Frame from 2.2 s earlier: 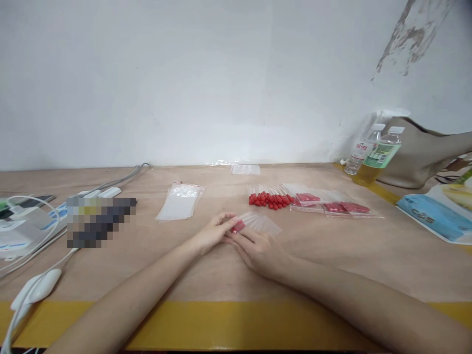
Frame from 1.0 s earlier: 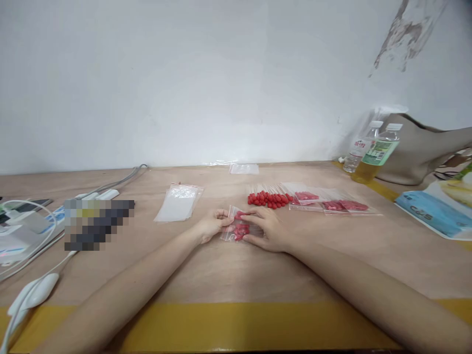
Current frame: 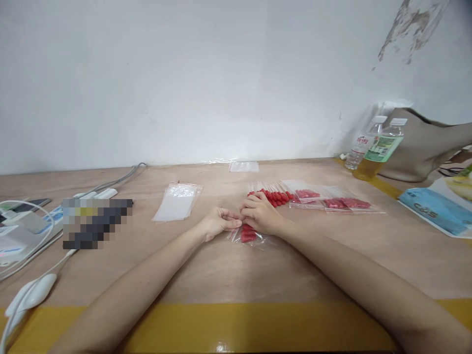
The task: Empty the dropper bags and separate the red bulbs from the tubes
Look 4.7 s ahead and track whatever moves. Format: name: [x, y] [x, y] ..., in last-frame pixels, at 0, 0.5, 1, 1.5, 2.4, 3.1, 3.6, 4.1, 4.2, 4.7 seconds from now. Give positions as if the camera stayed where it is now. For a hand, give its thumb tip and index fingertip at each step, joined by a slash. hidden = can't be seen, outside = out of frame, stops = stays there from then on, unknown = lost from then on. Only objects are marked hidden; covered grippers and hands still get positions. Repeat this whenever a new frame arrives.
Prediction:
bunch of red-bulb droppers: hidden hidden hidden hidden [246, 223] [230, 213] [217, 193] [243, 194] stops
left hand: [244, 224]/[240, 220] [236, 226]/[243, 222] [239, 230]/[241, 229] [231, 228]/[239, 228] [246, 226]/[252, 220] [233, 219]/[237, 215] [215, 194]/[218, 190] [238, 199]/[245, 194] [235, 200]/[244, 192] [238, 229]/[242, 226]
right hand: [241, 216]/[242, 220] [247, 215]/[242, 219] [248, 218]/[244, 226] [252, 214]/[246, 212] [264, 241]/[257, 226] [265, 234]/[258, 224] stops

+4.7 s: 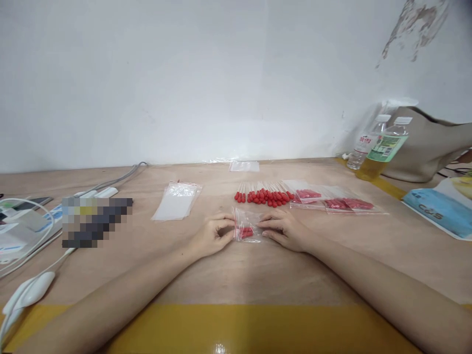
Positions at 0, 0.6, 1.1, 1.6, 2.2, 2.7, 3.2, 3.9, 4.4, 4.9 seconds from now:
clear zip bag: [253, 226] [254, 227] [249, 227] [247, 228] [247, 230] [248, 228] [247, 228] [248, 229] [247, 228] [242, 229]
bunch of red-bulb droppers: [249, 232] [241, 232] [239, 227] [237, 228] [232, 234] [216, 214] [226, 183] [238, 195] stops
left hand: [237, 229]/[241, 227] [244, 239]/[242, 235] [239, 231]/[235, 226] [238, 229]/[231, 227] [235, 244]/[233, 228] [214, 217]/[213, 210] [225, 187]/[229, 183] [237, 200]/[237, 199] [237, 245]/[225, 223] [221, 235]/[216, 218]
right hand: [264, 234]/[256, 228] [262, 231]/[260, 227] [262, 233]/[256, 224] [262, 242]/[253, 219] [263, 243]/[254, 220] [268, 244]/[258, 219] [268, 244]/[258, 222] [268, 244]/[257, 222] [268, 246]/[257, 221] [268, 248]/[257, 222]

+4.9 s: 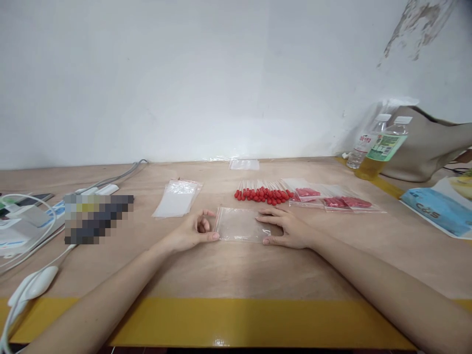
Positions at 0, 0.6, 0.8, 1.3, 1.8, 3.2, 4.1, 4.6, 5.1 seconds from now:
clear zip bag: [241, 225] [242, 225] [233, 219] [180, 193] [178, 194] stops
clear zip bag: [303, 190] [303, 190] [303, 190] [302, 190] [294, 213] [250, 236] [251, 236] [249, 237] [246, 228]
left hand: [220, 231]/[216, 215] [227, 225]/[225, 210] [222, 213]/[216, 212] [172, 197]/[166, 185] [194, 196]/[192, 190] [237, 221]/[238, 209] [233, 226]/[235, 235] [234, 228]/[232, 235] [226, 225]/[232, 229]
right hand: [267, 244]/[256, 219] [286, 207]/[281, 202] [320, 199]/[315, 194] [322, 194]/[320, 193] [296, 210]/[292, 206] [240, 226]/[240, 231] [240, 230]/[239, 235] [240, 229]/[244, 233] [250, 217]/[248, 216]

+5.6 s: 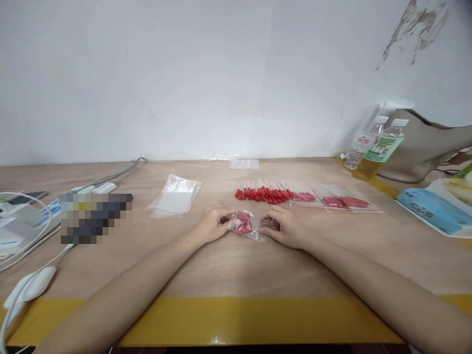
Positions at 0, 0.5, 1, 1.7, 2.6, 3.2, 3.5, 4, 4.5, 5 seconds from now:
bunch of red-bulb droppers: hidden [241, 219] [237, 216] [221, 213] [233, 189] stops
bunch of red-bulb droppers: hidden hidden hidden [241, 232] [241, 232] [241, 232] [242, 233] [240, 231] [240, 228] [180, 181]
left hand: [240, 221]/[243, 216] [243, 228]/[242, 219] [238, 219]/[238, 216] [222, 214]/[220, 212] [237, 195]/[236, 189] [216, 221]/[218, 222] [238, 235]/[244, 222] [232, 232]/[246, 226] [236, 233]/[246, 225] [178, 184]/[180, 180]

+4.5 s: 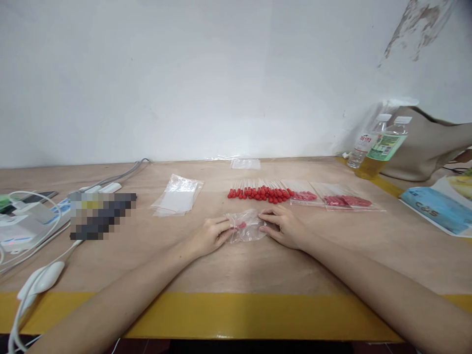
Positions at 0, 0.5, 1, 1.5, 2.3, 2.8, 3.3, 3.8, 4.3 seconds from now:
clear zip bag: [247, 226] [244, 223] [244, 224] [244, 226] [239, 230] [183, 191] [179, 191] [178, 194] [178, 194]
clear zip bag: [302, 193] [302, 193] [302, 193] [302, 193] [302, 193] [303, 194] [306, 185] [247, 212] [247, 235]
bunch of red-bulb droppers: [240, 226] [181, 180] [240, 186] [232, 192] [232, 192] [232, 192] [232, 192] hidden hidden
left hand: [236, 231]/[246, 224] [179, 183]/[181, 179] [242, 188]/[241, 194] [244, 201]/[244, 201] [228, 238]/[223, 215] [173, 196]/[162, 186] [208, 205]/[207, 196] [241, 219]/[243, 214] [239, 219]/[239, 212]
right hand: [262, 228]/[256, 219] [263, 229]/[258, 220] [263, 229]/[257, 220] [263, 229]/[257, 219] [315, 203]/[308, 195] [307, 190]/[316, 192] [310, 184]/[317, 187] [258, 222]/[255, 215] [253, 244]/[248, 232]

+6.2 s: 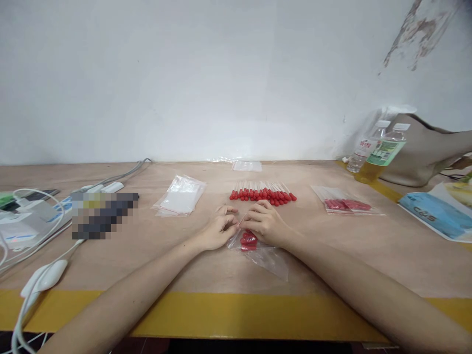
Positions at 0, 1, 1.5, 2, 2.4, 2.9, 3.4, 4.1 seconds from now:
clear zip bag: [260, 249] [252, 231] [251, 227] stops
bunch of red-bulb droppers: hidden hidden hidden hidden [246, 220] [232, 217] [187, 191] [225, 194]
left hand: [239, 226]/[236, 233] [231, 223]/[238, 225] [246, 235]/[252, 222] [246, 228]/[254, 226] [246, 227]/[248, 228] [229, 214]/[232, 220] [182, 189]/[184, 192] [230, 201]/[225, 194]
right hand: [244, 225]/[242, 228] [261, 242]/[259, 230] [261, 228]/[260, 223] [261, 229]/[259, 223] [265, 235]/[258, 221] stops

